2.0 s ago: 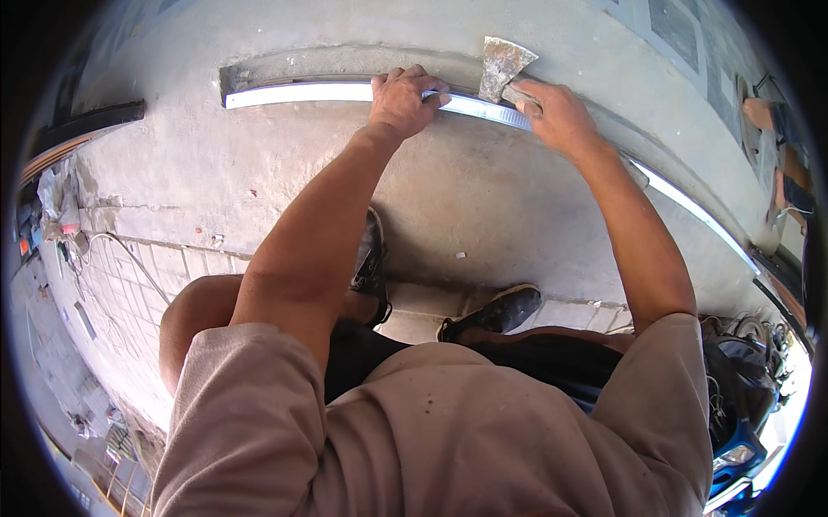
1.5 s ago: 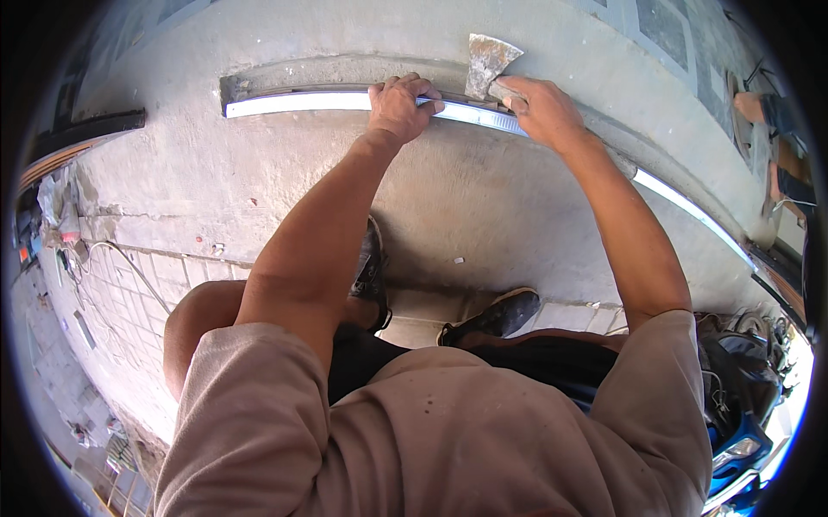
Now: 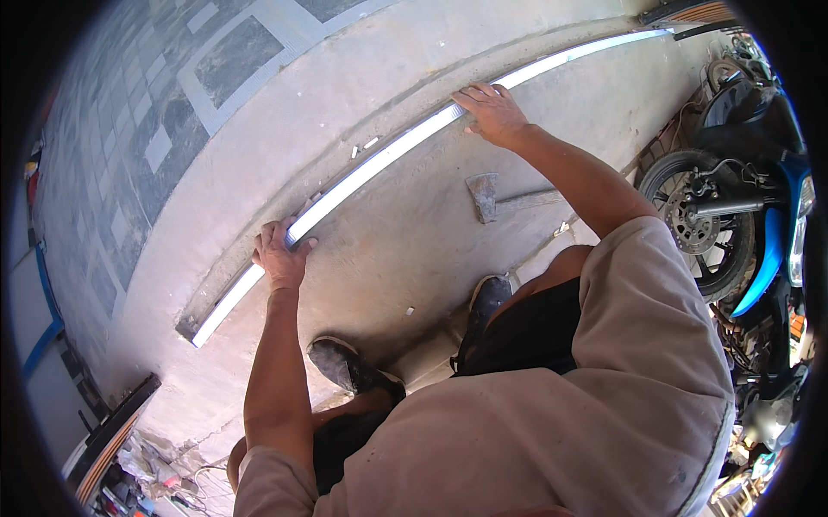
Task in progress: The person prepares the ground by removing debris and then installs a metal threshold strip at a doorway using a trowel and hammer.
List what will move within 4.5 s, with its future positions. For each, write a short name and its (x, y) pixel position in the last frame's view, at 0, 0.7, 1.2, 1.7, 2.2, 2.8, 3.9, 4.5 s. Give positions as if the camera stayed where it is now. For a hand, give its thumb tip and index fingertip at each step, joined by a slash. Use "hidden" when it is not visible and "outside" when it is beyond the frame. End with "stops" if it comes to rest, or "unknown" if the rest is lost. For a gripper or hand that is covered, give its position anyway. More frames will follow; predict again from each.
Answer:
long shiny metal strip: (401, 146) (409, 132) (406, 130) (411, 130) (442, 112) (420, 114) (392, 137) (408, 124)
hatchet-style hammer: (505, 200) (505, 200) (505, 200) (505, 200) (505, 200) (510, 195) (497, 215) (503, 206)
left hand: (310, 244)/(294, 221) (302, 246)/(287, 223) (300, 243)/(285, 221) (299, 250)/(285, 230) (300, 245)/(285, 223) (298, 240)/(286, 210) (322, 216)/(308, 197) (310, 216)/(308, 198)
right hand: (467, 122)/(456, 97) (448, 124)/(445, 106) (465, 93)/(492, 75) (471, 83)/(521, 79) (500, 102)/(510, 98) (516, 207)/(508, 188) (533, 202)/(518, 187) (536, 201)/(534, 185)

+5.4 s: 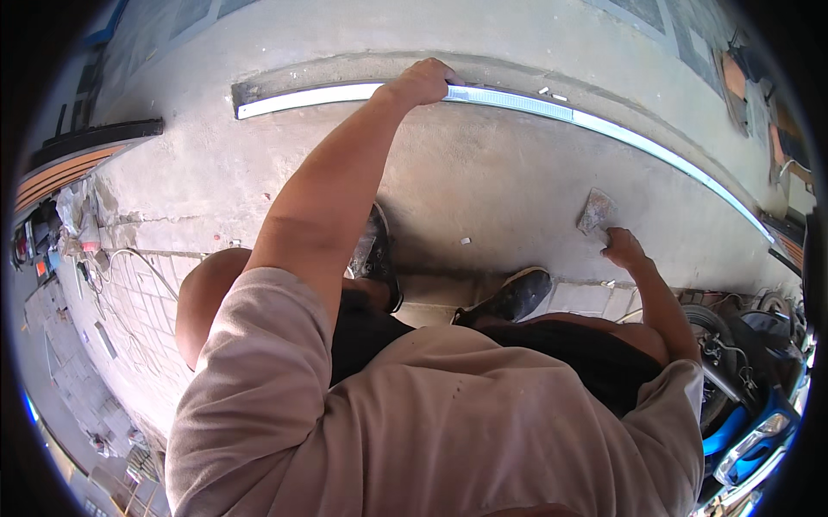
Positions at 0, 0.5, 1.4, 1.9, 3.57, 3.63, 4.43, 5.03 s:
long shiny metal strip: (556, 112) (564, 111) (218, 174) stops
hatchet-style hammer: (604, 230) (601, 230) (597, 217) (398, 144) (245, 124) (247, 131) (275, 126) (287, 125)
left hand: (436, 88)/(462, 85) (447, 87)/(453, 76) (467, 26)/(450, 28) (384, 349)/(367, 284) (309, 467)/(290, 461) (309, 468)/(290, 463) (323, 469)/(298, 462) (328, 469)/(310, 463)
right hand: (603, 253)/(608, 238) (597, 254)/(602, 238) (594, 236)/(592, 226) (452, 160)/(437, 140) (296, 119)/(313, 105) (297, 118)/(314, 104) (334, 111)/(350, 97) (345, 112)/(362, 98)

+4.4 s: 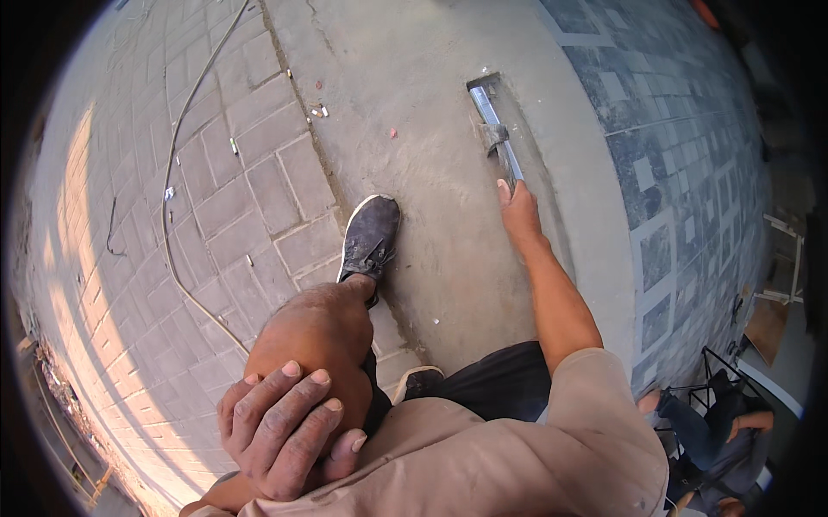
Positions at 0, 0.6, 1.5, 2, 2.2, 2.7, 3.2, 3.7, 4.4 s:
hatchet-style hammer: (501, 155) (505, 168) (519, 194) (517, 197) (524, 202) (538, 224) (526, 227) (521, 229) (542, 260)
left hand: (353, 429)/(327, 408) (362, 433)/(339, 415) (359, 436)/(343, 419) (361, 432)/(348, 414) (358, 431)/(347, 413) (351, 428)/(342, 409) (353, 425)/(344, 404) (361, 423)/(353, 403) (356, 418)/(356, 400)
right hand: (503, 182)/(513, 187) (505, 193)/(516, 199) (516, 221)/(527, 226) (515, 221)/(526, 226) (517, 221)/(526, 226) (525, 241)/(534, 244) (523, 254)/(533, 257) (522, 254)/(533, 257) (532, 277)/(541, 279)

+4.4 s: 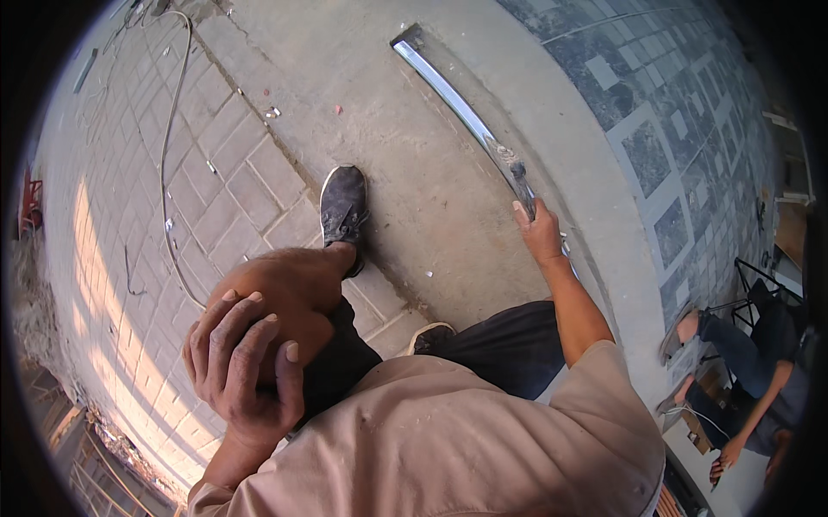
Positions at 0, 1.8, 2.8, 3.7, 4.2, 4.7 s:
hatchet-style hammer: (521, 185) (440, 136) (419, 78) (405, 75) (454, 208) (518, 320)
left hand: (281, 342)/(271, 319) (251, 359)/(236, 339) (258, 356)/(246, 337) (262, 358)/(248, 341) (405, 228)/(396, 198) (593, 165)/(610, 165)
right hand: (514, 205)/(527, 206) (444, 163)/(459, 169) (421, 97)/(437, 101) (402, 92)/(417, 101) (456, 235)/(463, 235) (501, 326)/(485, 331)

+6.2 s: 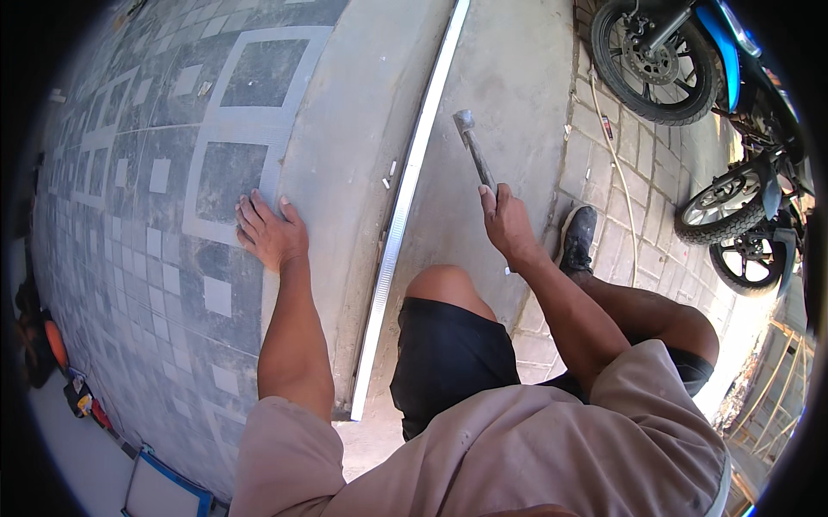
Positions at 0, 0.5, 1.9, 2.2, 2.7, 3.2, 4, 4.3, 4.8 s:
hatchet-style hammer: (479, 158) (464, 160) (469, 92) (476, 72) (476, 68) (474, 66) (473, 65) (490, 42) (485, 36)
right hand: (483, 190)/(496, 197) (459, 185)/(464, 195) (473, 102)/(470, 123) (474, 89)/(475, 111) (474, 79)/(473, 102) (472, 78)/(470, 101) (472, 76)/(471, 99) (485, 52)/(482, 74) (481, 47)/(480, 68)

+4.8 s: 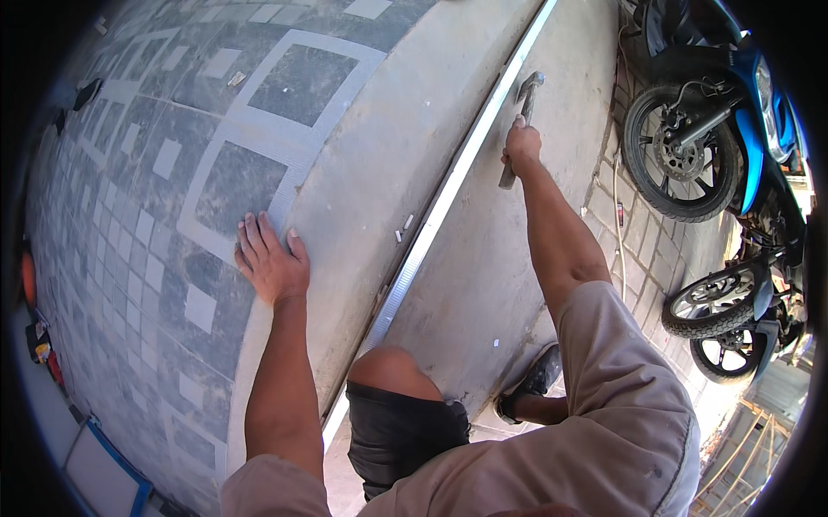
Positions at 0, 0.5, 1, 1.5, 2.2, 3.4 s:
hatchet-style hammer: (528, 106) (527, 109) (526, 137) (491, 262) (473, 268) (469, 264)
right hand: (522, 117)/(514, 137) (525, 119)/(517, 140) (521, 151)/(517, 170) (487, 292)/(489, 299) (476, 292)/(486, 296) (474, 288)/(484, 287)

